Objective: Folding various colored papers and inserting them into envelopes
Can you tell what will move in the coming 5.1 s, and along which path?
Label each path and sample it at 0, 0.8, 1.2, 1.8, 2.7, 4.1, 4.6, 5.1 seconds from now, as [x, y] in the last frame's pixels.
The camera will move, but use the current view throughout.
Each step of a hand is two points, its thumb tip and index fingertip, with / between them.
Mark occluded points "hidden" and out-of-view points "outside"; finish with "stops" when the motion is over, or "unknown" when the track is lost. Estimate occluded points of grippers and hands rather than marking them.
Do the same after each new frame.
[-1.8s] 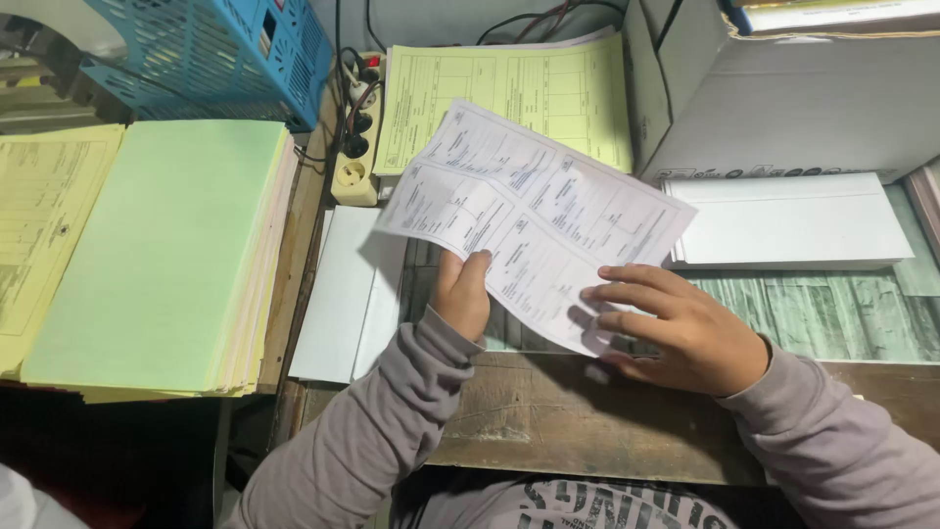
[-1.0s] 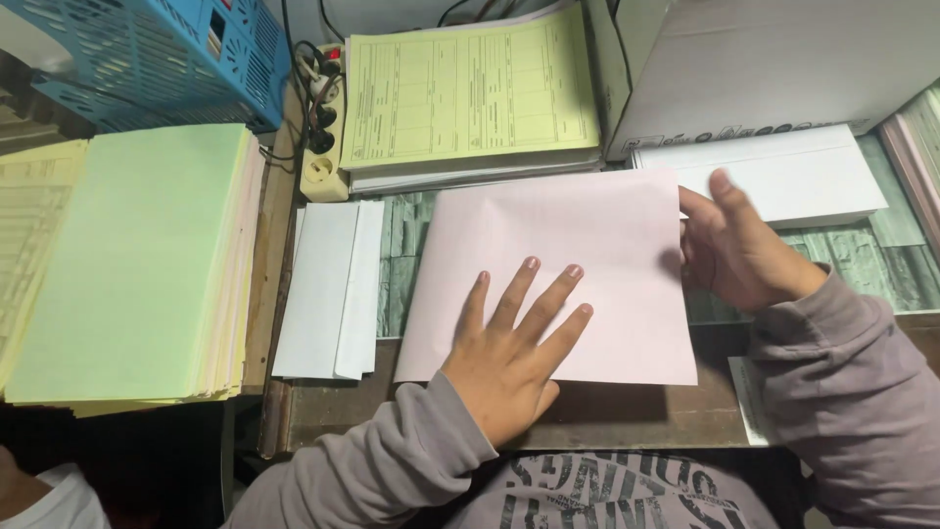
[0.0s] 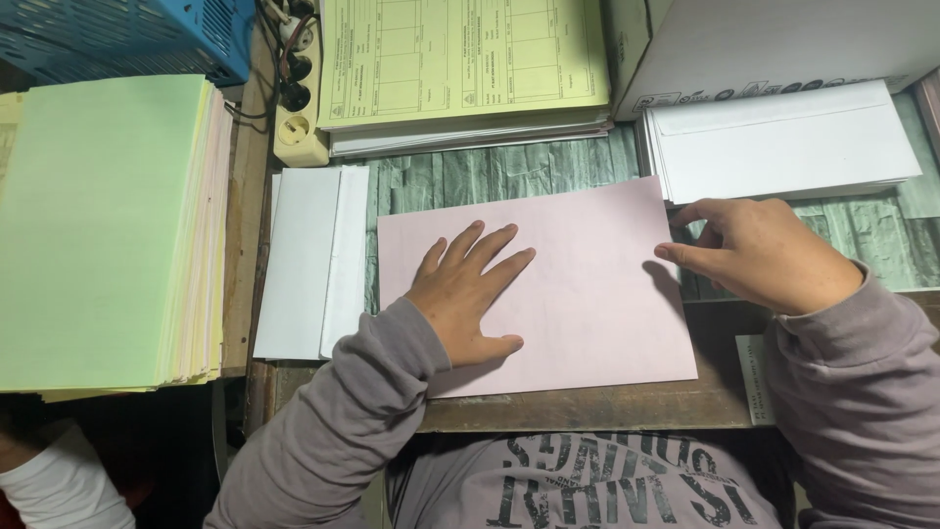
pink printed paper form: [535, 291] [514, 280] [510, 281] [509, 280] [509, 281] [510, 265] [503, 264] [511, 263]
left hand: [519, 344]/[531, 253] [521, 329]/[502, 219] [520, 329]/[507, 220] [520, 330]/[509, 220] [538, 327]/[518, 224] [545, 323]/[526, 206] stops
right hand: [660, 254]/[674, 226] [593, 291]/[569, 245] [565, 307]/[547, 252] [561, 309]/[539, 258] [553, 302]/[542, 255] [561, 302]/[547, 242] [575, 353]/[574, 265] [534, 275]/[572, 187]

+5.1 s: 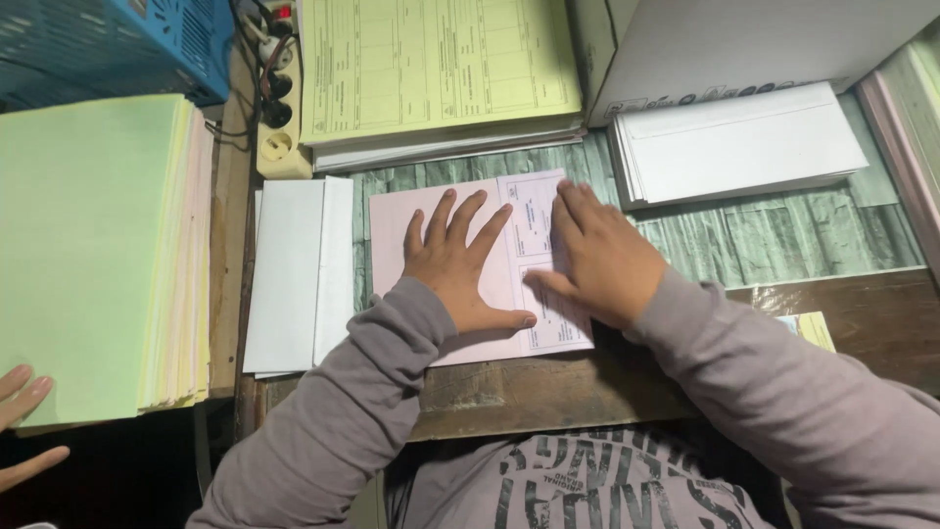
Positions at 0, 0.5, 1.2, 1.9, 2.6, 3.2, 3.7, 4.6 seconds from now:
pink printed paper form: [499, 267] [496, 269] [498, 270] [529, 282] [539, 278] [527, 253] [512, 256] [495, 261]
left hand: [533, 323]/[508, 208] [534, 324]/[510, 207] [527, 307]/[492, 190] [295, 248]/[330, 217] [541, 314]/[549, 257] [522, 292]/[521, 275] [488, 253]/[484, 210] [500, 285]/[486, 219]
right hand: [522, 278]/[554, 192] [589, 408]/[618, 396] [553, 269]/[586, 153] [596, 283]/[579, 267] [626, 288]/[579, 270] [562, 258]/[558, 195] [549, 281]/[523, 256] [549, 269]/[537, 215]

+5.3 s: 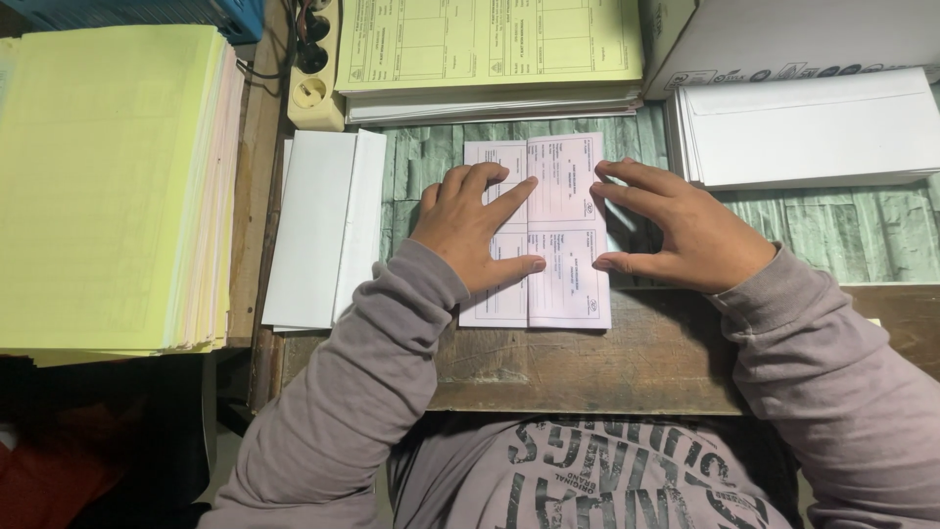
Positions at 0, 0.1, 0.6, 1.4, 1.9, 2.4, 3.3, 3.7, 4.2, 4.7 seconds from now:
pink printed paper form: [535, 231] [536, 231] [537, 230] [534, 232] [535, 230] [536, 235] [536, 228] [566, 189] [565, 223] [565, 225]
left hand: [540, 263]/[531, 185] [541, 263]/[532, 182] [541, 268]/[537, 184] [546, 298]/[534, 184] [541, 321]/[534, 177] [544, 324]/[514, 181] [536, 319]/[525, 164] [545, 329]/[526, 145] [507, 178]/[461, 146] [521, 211]/[476, 152]
right hand: [596, 262]/[590, 188] [596, 263]/[590, 188] [600, 274]/[598, 192] [556, 322]/[594, 220] [585, 320]/[582, 296] [515, 211]/[507, 141] [587, 200]/[655, 79] [605, 186]/[611, 129] [620, 246]/[602, 244] [604, 224]/[597, 187]

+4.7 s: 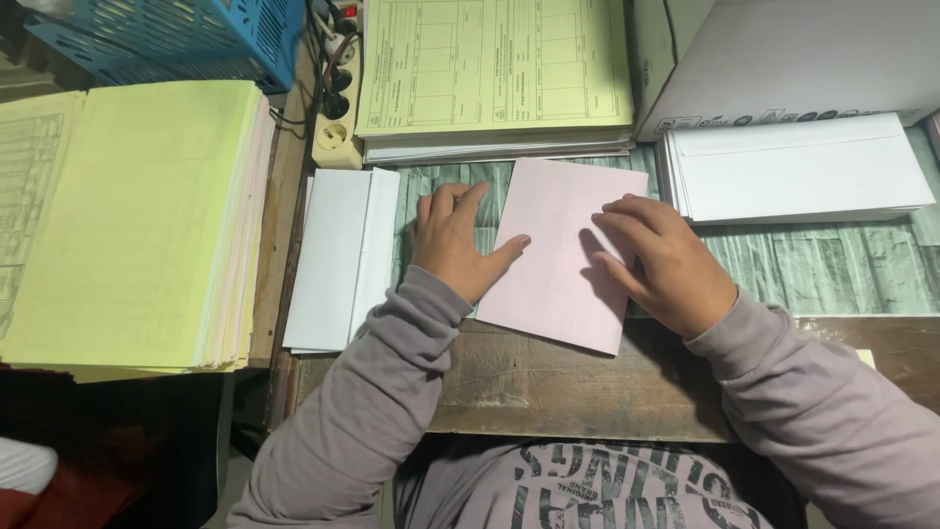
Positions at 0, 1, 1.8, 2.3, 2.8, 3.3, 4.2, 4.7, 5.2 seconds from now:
left hand: [522, 243]/[481, 190] [533, 221]/[511, 204] [589, 334]/[581, 250] [586, 346]/[590, 251] [582, 346]/[591, 247] [584, 345]/[572, 260] [563, 470]/[572, 315] [604, 378]/[589, 352] [581, 321]/[593, 286]
right hand: [600, 255]/[594, 221] [573, 281]/[566, 229] [607, 264]/[595, 231] [606, 265]/[594, 215] [592, 280]/[588, 223] [574, 254]/[558, 202] [555, 241]/[525, 186] [551, 245]/[524, 190] [720, 215]/[723, 188]

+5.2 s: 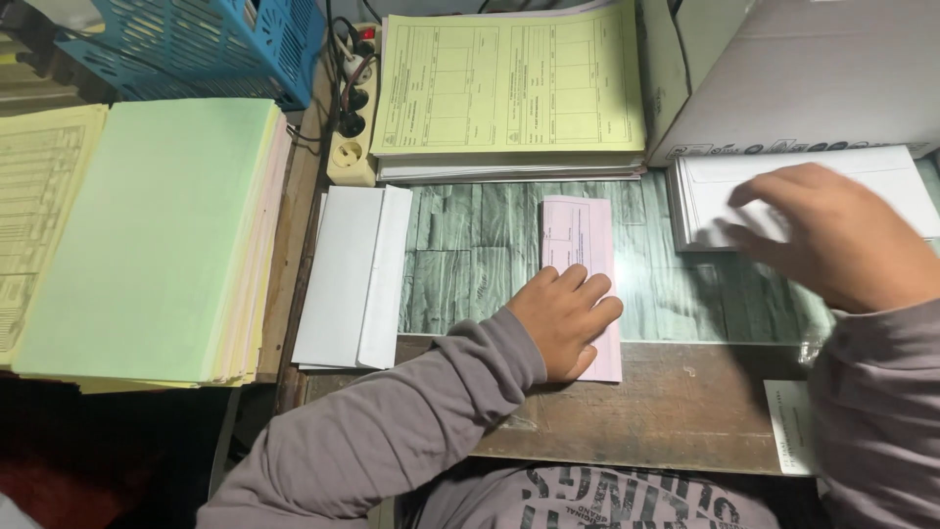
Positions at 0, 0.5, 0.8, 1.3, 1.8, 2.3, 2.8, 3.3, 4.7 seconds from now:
pink printed paper form: [580, 282] [587, 276] [584, 278] [617, 251] [617, 251] [617, 251] [617, 251] [617, 251] [584, 290]
white envelope: [808, 191] [818, 195] [817, 187] [588, 263] [581, 287] [552, 256] [554, 266] [566, 250] [512, 210]
left hand: [589, 344]/[602, 309] [577, 324]/[589, 308] [581, 318]/[594, 306] [566, 252]/[547, 226] [557, 244]/[539, 217] [550, 237]/[518, 190] [538, 236]/[514, 182] [538, 243]/[480, 168] [510, 206]/[446, 161]
right hand: [729, 243]/[733, 217] [845, 235]/[846, 219] [860, 234]/[855, 204] [594, 334]/[580, 317] [587, 307]/[576, 240] [600, 277]/[582, 218] [594, 275]/[572, 224] [606, 243]/[614, 236] [577, 300]/[550, 285]

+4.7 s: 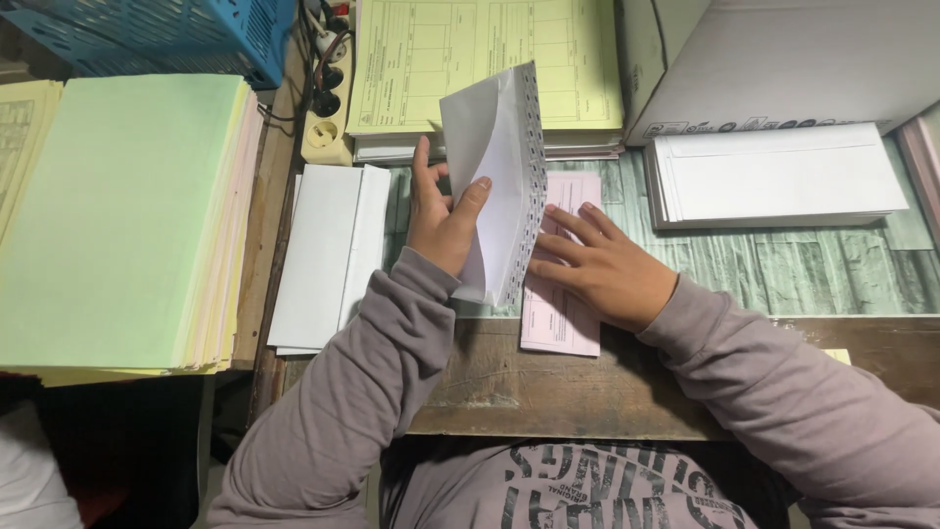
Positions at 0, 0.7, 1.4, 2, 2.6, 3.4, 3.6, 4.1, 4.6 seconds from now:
pink printed paper form: [562, 262] [586, 291] [718, 218] [619, 196] [629, 171] [598, 188] [595, 177] [588, 182] [606, 219]
white envelope: [491, 188] [507, 199] [494, 193] [498, 189] [497, 164] [525, 174] [524, 174] [529, 184] [564, 212]
left hand: [489, 185]/[424, 140] [503, 189]/[438, 136] [508, 196]/[432, 135] [507, 193]/[435, 139] [516, 194]/[433, 130] [564, 227]/[466, 141] [567, 228]/[465, 140] [567, 234]/[466, 143] [537, 222]/[481, 149]
right hand: [557, 278]/[530, 264] [582, 294]/[582, 281] [758, 189]/[596, 158] [623, 197]/[620, 171] [625, 191]/[647, 158] [604, 207]/[599, 199] [592, 216]/[601, 191] [588, 233]/[581, 208] [573, 231]/[565, 204]

